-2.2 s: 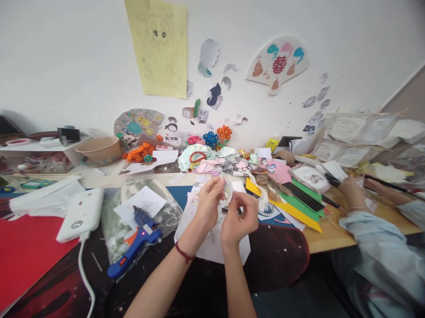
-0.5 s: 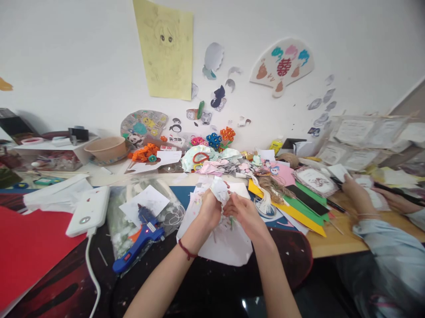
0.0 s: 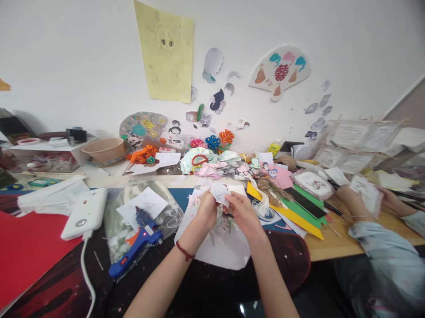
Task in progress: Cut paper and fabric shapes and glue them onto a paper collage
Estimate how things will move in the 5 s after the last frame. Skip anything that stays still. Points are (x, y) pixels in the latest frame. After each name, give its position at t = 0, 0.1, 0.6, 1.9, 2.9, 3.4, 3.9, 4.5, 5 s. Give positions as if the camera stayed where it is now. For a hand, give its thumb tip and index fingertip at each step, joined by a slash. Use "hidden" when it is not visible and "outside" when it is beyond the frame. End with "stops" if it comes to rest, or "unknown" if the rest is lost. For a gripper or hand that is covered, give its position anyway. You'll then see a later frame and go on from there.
small pale patterned fabric cutout: (220, 193) (221, 191) (227, 186) (214, 131) (222, 138) (225, 140) (229, 140) stops
left hand: (226, 190)/(225, 192) (226, 190)/(225, 192) (230, 190)/(227, 186) (212, 132)/(214, 128) (216, 136)/(219, 135) (223, 140)/(226, 140) (220, 137)/(224, 132) (223, 142)/(227, 141) (225, 140)/(226, 139)
right hand: (225, 195)/(221, 196) (226, 194)/(223, 194) (229, 193)/(231, 194) (236, 138)/(239, 138) (235, 137)/(236, 148) (227, 144)/(226, 143) (228, 145)/(228, 145) (228, 146)/(228, 145) (229, 147)/(227, 142)

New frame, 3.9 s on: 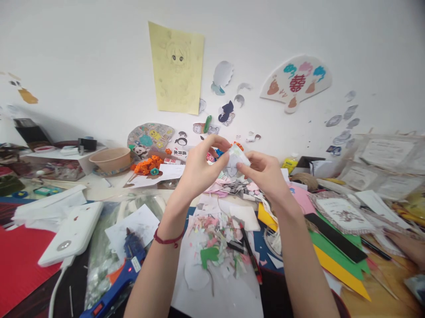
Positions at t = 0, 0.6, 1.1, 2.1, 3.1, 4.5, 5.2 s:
small pale patterned fabric cutout: (237, 159) (238, 158) (239, 157) (238, 157) (234, 165) (231, 169) (229, 170)
left hand: (226, 155)/(230, 149) (230, 160)/(234, 160) (231, 158)/(233, 157) (235, 158)/(235, 157) (230, 164)/(235, 162) (229, 167)/(233, 167) (225, 166)/(228, 164)
right hand: (235, 164)/(235, 163) (235, 166)/(235, 164) (236, 168)/(235, 160) (234, 164)/(235, 162) (233, 167)/(233, 165) (230, 170)/(231, 169) (229, 172)/(229, 171)

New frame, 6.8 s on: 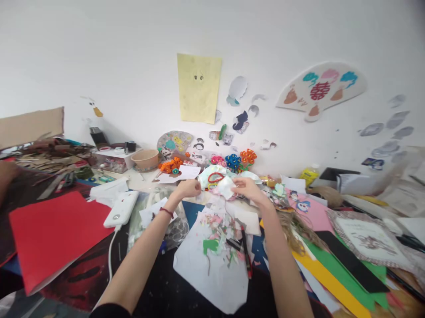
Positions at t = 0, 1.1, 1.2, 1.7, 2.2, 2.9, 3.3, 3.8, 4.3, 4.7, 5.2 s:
blue hot glue gun: (162, 237) (151, 240) (151, 238) (131, 219) (156, 231) (154, 235) stops
white paper sheet with pencil outlines: (182, 174) (182, 174) (182, 174) (182, 174) (183, 173) (221, 158) (260, 212) (287, 265) outside (321, 304) (311, 250)
left hand: (203, 189)/(200, 187) (141, 253)/(142, 240) (141, 252)/(143, 237) (128, 231)/(129, 217) (146, 241)/(146, 227) (191, 200)/(200, 200) (230, 203)/(230, 201) (253, 237)/(246, 240) (289, 292)/(299, 294) (255, 218)/(252, 220) (223, 184)/(221, 179)
right hand: (230, 190)/(230, 186) (190, 197)/(189, 197) (179, 207)/(181, 208) (179, 204)/(183, 204) (186, 177)/(189, 177) (227, 173)/(225, 178) (323, 250)/(290, 226) outside/(316, 274) outside (326, 297)/outside (313, 246)/(346, 284)

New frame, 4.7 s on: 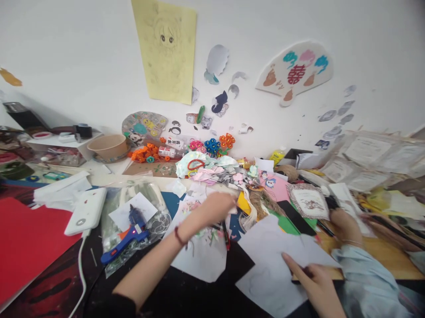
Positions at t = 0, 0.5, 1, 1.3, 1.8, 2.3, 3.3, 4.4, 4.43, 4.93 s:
white paper sheet with pencil outlines: (279, 262) (277, 226) (267, 184) (257, 158) (255, 143) (243, 144) (237, 149) (246, 151) (245, 151) (233, 161)
red and yellow handled scissors: (197, 165) (198, 163) (197, 155) (191, 135) (198, 150) (198, 154) (196, 155) (215, 175) (215, 175) (212, 180)
left hand: (233, 204)/(230, 206) (203, 171)/(201, 166) (198, 158)/(196, 155) (193, 143)/(190, 146) (200, 164)/(192, 151) (204, 168)/(195, 154) (198, 163)/(188, 160) (218, 183)/(210, 180) (218, 184)/(210, 180) (217, 186)/(211, 185)
right hand: (283, 258)/(300, 284) (278, 224)/(297, 247) (271, 176)/(268, 182) (258, 157)/(260, 164) (253, 147)/(252, 154) (241, 149)/(240, 155) (235, 151)/(236, 151) (248, 157)/(242, 157) (248, 158)/(241, 156) (227, 170)/(222, 165)

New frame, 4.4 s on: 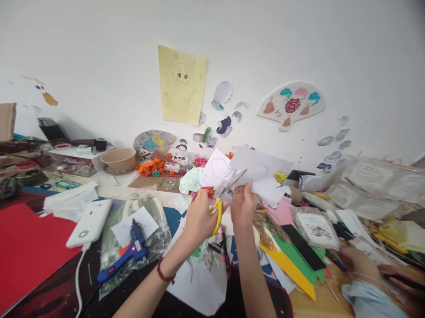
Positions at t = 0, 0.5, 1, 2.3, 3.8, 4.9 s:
white paper sheet with pencil outlines: (247, 174) (236, 182) (236, 185) (238, 193) (248, 185) (227, 194)
red and yellow handled scissors: (218, 194) (216, 199) (218, 202) (225, 200) (194, 196) (198, 182)
left hand: (221, 203)/(213, 198) (220, 205)/(214, 204) (223, 209)/(211, 217) (233, 203)/(225, 214) (197, 201)/(190, 209) (205, 221)/(202, 216)
right hand: (249, 180)/(243, 177) (230, 190)/(225, 184) (234, 194)/(237, 184) (235, 199)/(239, 190) (252, 177)/(253, 175) (212, 224)/(213, 223)

